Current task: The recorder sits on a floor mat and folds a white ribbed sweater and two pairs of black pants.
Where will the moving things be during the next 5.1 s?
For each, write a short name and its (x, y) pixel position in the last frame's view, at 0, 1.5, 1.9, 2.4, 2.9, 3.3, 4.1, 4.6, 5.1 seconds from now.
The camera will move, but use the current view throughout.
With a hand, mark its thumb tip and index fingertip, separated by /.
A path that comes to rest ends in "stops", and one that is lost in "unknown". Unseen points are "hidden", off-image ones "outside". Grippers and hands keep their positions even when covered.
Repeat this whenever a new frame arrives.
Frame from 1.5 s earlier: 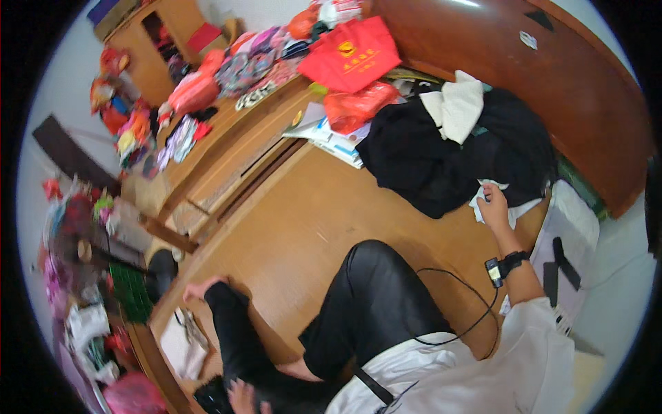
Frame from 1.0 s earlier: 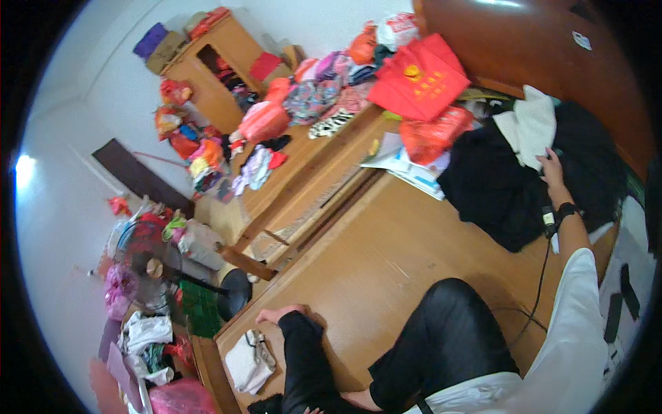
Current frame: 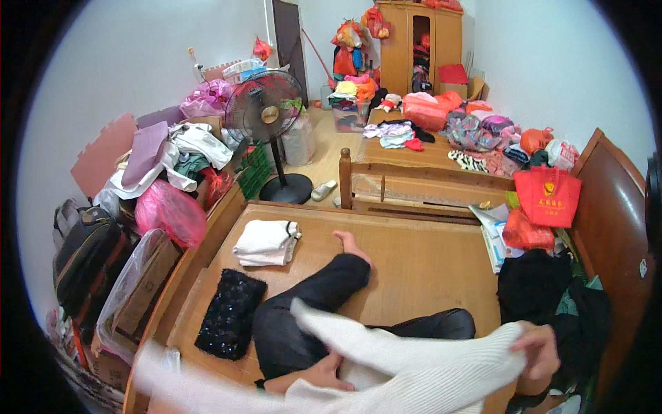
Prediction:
white ribbed sweater: (419, 371) (320, 358) (316, 357) (320, 345) (325, 353) (332, 327) (382, 252) (422, 232) (422, 262)
left hand: (362, 380)/(377, 362) (272, 367)/(268, 356) (277, 365)/(271, 355) (281, 363)/(276, 355) (278, 362)/(275, 355) (292, 343)/(279, 324) (379, 181)/(376, 183) (369, 169)/(361, 163) (393, 195)/(386, 191)
right hand: (532, 368)/(514, 352) (421, 378)/(420, 371) (377, 371)/(388, 359) (398, 296)/(379, 301) (401, 346)/(410, 338) (387, 308)/(388, 306) (438, 224)/(436, 212) (486, 209)/(506, 217) (475, 226)/(488, 228)

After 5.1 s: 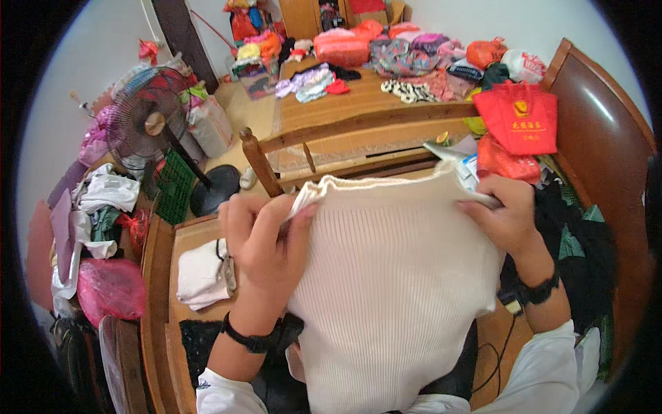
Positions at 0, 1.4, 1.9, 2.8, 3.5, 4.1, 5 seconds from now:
white ribbed sweater: (388, 290) (367, 245) (371, 248) (376, 249) (369, 247) (373, 244) (376, 246)
left hand: (305, 205)/(288, 205) (329, 323)/(317, 326) (240, 265)/(234, 260) (383, 290)/(384, 254) (324, 295)/(310, 280) (331, 296)/(315, 281) (328, 299)/(313, 285)
right hand: (460, 207)/(480, 204) (400, 312)/(407, 300) (399, 317)/(400, 304) (388, 317)/(392, 302) (392, 316)/(398, 303) (416, 279)/(417, 273) (465, 260)/(467, 260)

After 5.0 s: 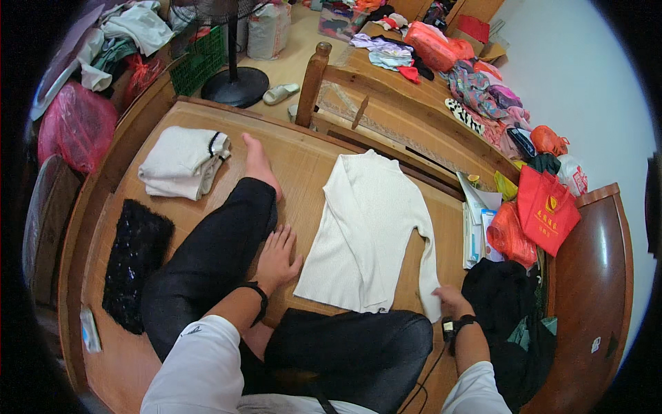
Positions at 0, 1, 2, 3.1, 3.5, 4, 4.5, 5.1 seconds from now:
white ribbed sweater: (364, 233) (354, 234) (364, 231) (349, 264) (347, 238) (346, 241) (341, 256) (353, 299)
left hand: (299, 258)/(292, 234) (303, 236)/(307, 241) (305, 196)/(297, 193) (323, 263)/(310, 262) (331, 232)/(330, 213) (363, 291)/(364, 276) (314, 248)/(303, 230) (345, 310)/(355, 276)
right hand: (433, 294)/(433, 295) (386, 222)/(386, 211) (428, 218)/(427, 217) (360, 232)/(362, 215) (357, 211)/(358, 193) (397, 255)/(395, 242) (361, 237)/(368, 225) (365, 311)/(359, 283)

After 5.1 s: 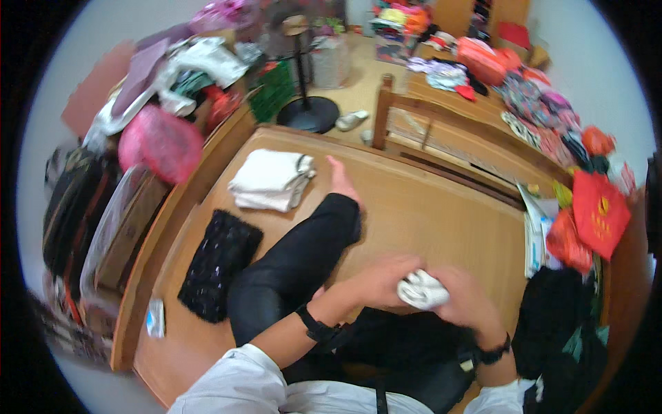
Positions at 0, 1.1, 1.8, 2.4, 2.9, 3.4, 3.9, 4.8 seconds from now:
white ribbed sweater: (422, 290) (120, 287) (218, 241) (219, 256) stops
black pants: (551, 308) (551, 308) (551, 308) (551, 308) (557, 309) (579, 325) (561, 378) hidden
left hand: (414, 302)/(424, 271) (115, 264)/(105, 245) (233, 274)/(217, 247) (265, 293)/(263, 271) (262, 292)/(261, 274) (268, 292)/(266, 276) (384, 394)/(396, 323) (114, 366)/(156, 277)
right hand: (431, 301)/(427, 275) (504, 326)/(512, 317) (476, 329)/(483, 325) (484, 330)/(492, 327) (537, 325)/(553, 325) (621, 283)/(623, 284) unknown

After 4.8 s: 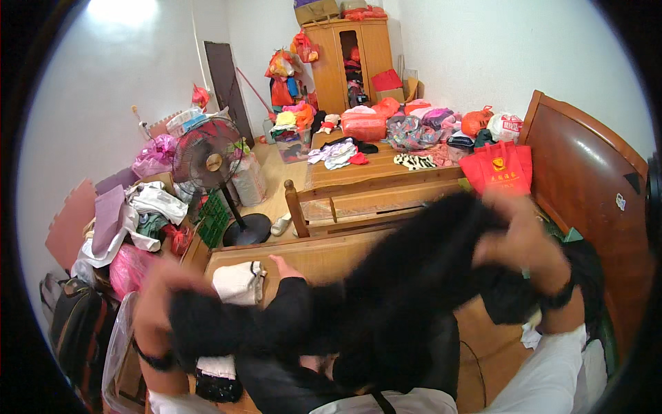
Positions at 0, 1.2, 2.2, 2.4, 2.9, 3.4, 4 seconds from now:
black pants: (383, 295) (363, 292) (358, 299) (358, 306) (362, 304) (354, 314) (345, 310)
left hand: (177, 319)/(193, 291) (346, 343)/(324, 337) (381, 351)/(374, 345) (389, 347)/(374, 345) (388, 342)/(383, 349) (392, 336)/(382, 337) (419, 337)/(431, 326)
right hand: (464, 246)/(465, 226) (405, 314)/(422, 296) (424, 341)/(438, 343) (432, 349)/(439, 342) (430, 360)/(439, 334) (440, 348)/(428, 334) (477, 305)/(476, 287)

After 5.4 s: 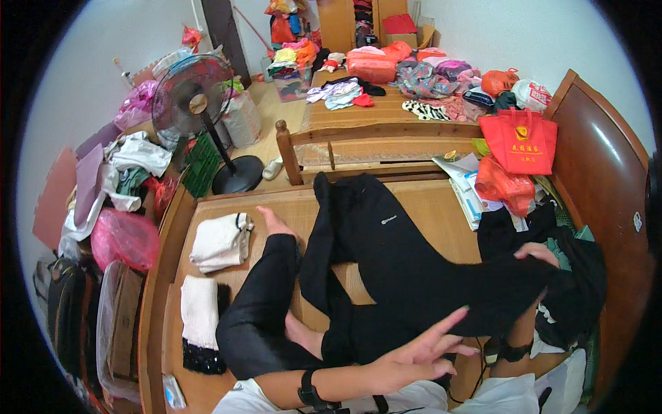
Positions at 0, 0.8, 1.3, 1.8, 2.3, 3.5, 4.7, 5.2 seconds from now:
black pants: (398, 264) (362, 243) (360, 243) (362, 243) (346, 281) (325, 295) stops
left hand: (448, 365)/(464, 313) (343, 226)/(344, 225) (367, 349)/(374, 332) (343, 355)/(340, 343) (338, 339)/(337, 335) (307, 348)/(289, 337) (298, 391)/(292, 364) (295, 402)/(304, 390)
right hand: (529, 269)/(534, 250) (371, 200)/(369, 190) (438, 275)/(437, 264) (405, 343)/(411, 327) (407, 372)/(408, 339) (342, 363)/(327, 340) (348, 391)/(342, 397) (370, 394)/(358, 366)

